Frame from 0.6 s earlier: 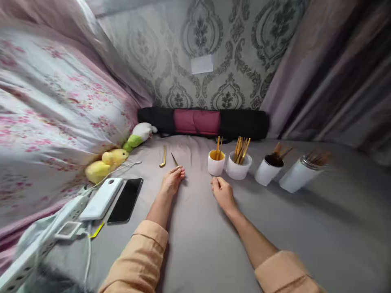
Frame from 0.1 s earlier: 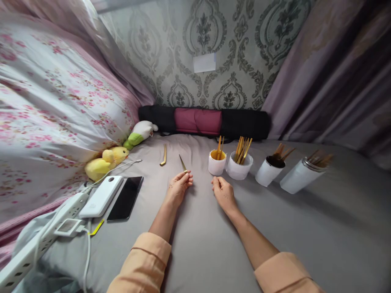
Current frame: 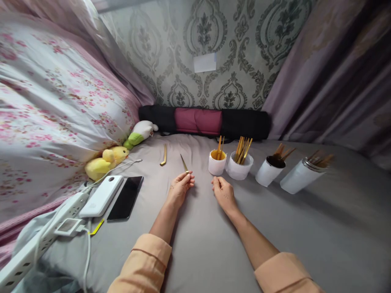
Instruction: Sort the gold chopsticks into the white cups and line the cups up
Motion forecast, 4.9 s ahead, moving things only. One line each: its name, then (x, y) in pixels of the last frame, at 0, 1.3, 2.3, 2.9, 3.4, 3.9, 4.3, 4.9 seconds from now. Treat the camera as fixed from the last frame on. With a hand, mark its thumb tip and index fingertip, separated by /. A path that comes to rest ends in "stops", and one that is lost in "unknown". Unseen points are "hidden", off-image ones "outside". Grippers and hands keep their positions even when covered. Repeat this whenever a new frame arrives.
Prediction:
slim gold utensil: (185, 164) (197, 165) (213, 172) (213, 174) (212, 175) (211, 176) (214, 177) (216, 178)
left hand: (192, 175)/(192, 172) (202, 186)/(205, 181) (205, 195)/(212, 188) (204, 189)/(210, 188) (204, 192)/(210, 189) (204, 194)/(209, 189) stops
right hand: (215, 178)/(212, 184) (212, 178)/(210, 181) (214, 175)/(209, 176) (212, 176)/(210, 178) (211, 178)/(209, 178) (212, 178)/(208, 178) (213, 178)/(210, 179) (223, 164)/(218, 165)

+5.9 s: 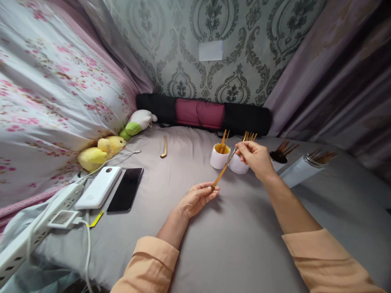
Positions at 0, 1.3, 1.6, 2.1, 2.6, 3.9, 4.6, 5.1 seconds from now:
slim gold utensil: (224, 168) (239, 147) (244, 135) (232, 134) (223, 140) stops
right hand: (239, 143)/(236, 146) (260, 120)/(257, 128) (266, 112)/(261, 119) (244, 114)/(241, 119) (226, 125)/(223, 130) (225, 127)/(222, 129) (227, 126)/(225, 127) (238, 129)/(234, 130)

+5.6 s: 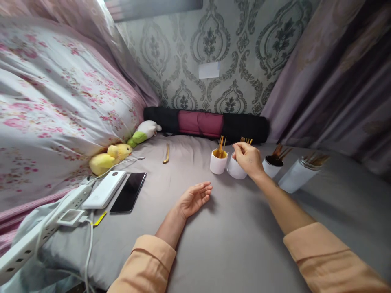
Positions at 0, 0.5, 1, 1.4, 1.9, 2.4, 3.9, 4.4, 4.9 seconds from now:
left hand: (205, 186)/(209, 183) (205, 187)/(209, 184) (205, 187)/(209, 184) (205, 186)/(209, 185) (205, 186)/(208, 184) (196, 179)/(196, 177) (170, 163)/(168, 162) (168, 161)/(167, 160) (168, 160)/(167, 159)
right hand: (236, 146)/(232, 149) (229, 159)/(225, 162) (218, 175)/(214, 178) (218, 177)/(214, 180) stops

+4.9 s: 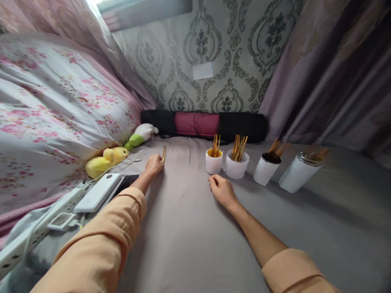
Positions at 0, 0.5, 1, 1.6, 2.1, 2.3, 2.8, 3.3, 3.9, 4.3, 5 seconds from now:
slim gold utensil: (164, 155) (164, 155) (164, 155) (164, 155) (164, 155) (164, 155) (164, 155) (166, 154) (171, 156) (174, 159) (184, 163)
left hand: (162, 161)/(162, 161) (160, 163)/(162, 162) (161, 162)/(163, 162) (161, 163)/(163, 162) (162, 163)/(164, 162) (162, 162)/(163, 162) (163, 162)/(162, 161) (167, 158)/(166, 158) (174, 159)/(174, 157) (179, 163)/(179, 160) (191, 173)/(191, 170)

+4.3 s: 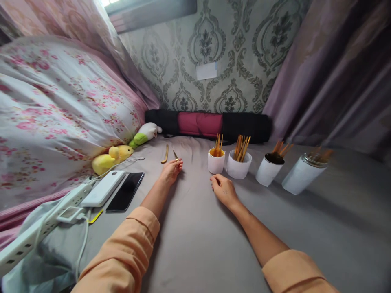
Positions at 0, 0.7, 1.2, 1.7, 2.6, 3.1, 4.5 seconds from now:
slim gold utensil: (177, 158) (186, 162) (189, 164) (194, 159) (210, 170) (213, 171) (216, 174)
left hand: (181, 162)/(181, 159) (193, 172)/(193, 169) (197, 179)/(199, 176) (198, 182)/(202, 177) (197, 184)/(201, 179) (197, 185)/(201, 180) (197, 179)/(200, 181)
right hand: (213, 178)/(210, 181) (213, 178)/(210, 181) (213, 178)/(210, 180) (213, 176)/(210, 177) (212, 175)/(209, 174) (211, 178)/(208, 173) (214, 174)/(211, 175)

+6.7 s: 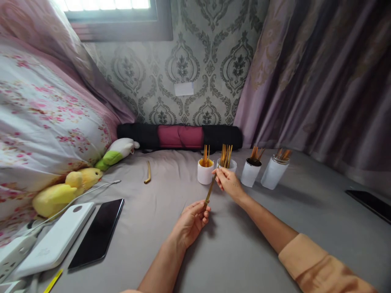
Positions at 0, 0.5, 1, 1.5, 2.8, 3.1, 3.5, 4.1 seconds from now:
slim gold utensil: (211, 186) (212, 185) (212, 184) (213, 181) (220, 146) (216, 149) (213, 153) (211, 156)
right hand: (218, 169)/(213, 173) (220, 160)/(217, 165) (223, 158)/(222, 163) (226, 154)/(224, 159) (231, 127)/(229, 132) (224, 129)/(222, 134) (217, 134)/(216, 139) (212, 142)/(210, 146)

